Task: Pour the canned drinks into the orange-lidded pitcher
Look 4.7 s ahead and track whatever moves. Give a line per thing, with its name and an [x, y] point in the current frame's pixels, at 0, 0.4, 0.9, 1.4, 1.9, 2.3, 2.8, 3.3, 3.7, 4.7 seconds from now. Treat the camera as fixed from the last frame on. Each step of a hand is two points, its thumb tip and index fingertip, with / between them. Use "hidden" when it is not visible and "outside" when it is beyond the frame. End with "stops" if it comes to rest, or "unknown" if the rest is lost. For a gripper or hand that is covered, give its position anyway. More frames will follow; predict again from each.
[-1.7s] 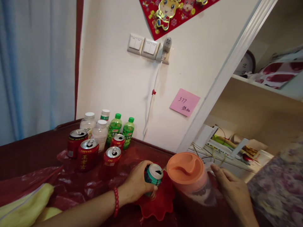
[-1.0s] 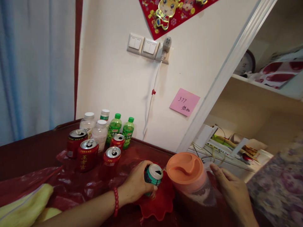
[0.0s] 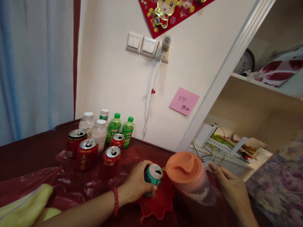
right hand: [210, 163]/[220, 182] [210, 163]/[218, 181] [209, 163]/[217, 180] [209, 163]/[219, 182] [208, 163]/[217, 180] [208, 163]/[215, 180] [208, 162]/[217, 181] [207, 162]/[216, 180] stops

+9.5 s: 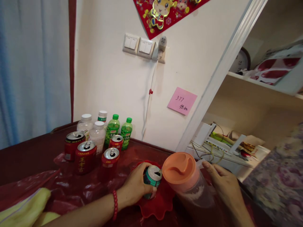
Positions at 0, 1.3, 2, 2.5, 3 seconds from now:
clear pitcher with orange lid: [189, 184] [192, 179] [188, 169] [190, 170] [194, 171]
green drink can: [151, 180] [152, 180] [155, 178] [156, 178] outside
left hand: [152, 190]/[154, 170] [153, 189]/[155, 169] [154, 189]/[158, 169] [153, 185]/[154, 164] [147, 138]/[142, 133]
right hand: [203, 161]/[210, 178] [219, 160]/[223, 177] [221, 165]/[215, 179] unknown

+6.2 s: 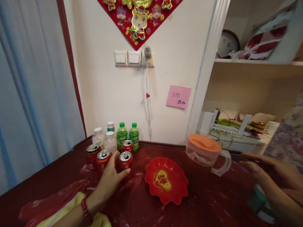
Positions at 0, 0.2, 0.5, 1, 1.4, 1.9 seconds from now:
small red drink can: [125, 165] [125, 165] [127, 161] [160, 163] [163, 168] [163, 168]
left hand: [128, 166]/[119, 151] [130, 164]/[122, 151] [133, 161]/[125, 148] [168, 167]/[159, 152] [168, 173]/[161, 156] [166, 174]/[162, 157]

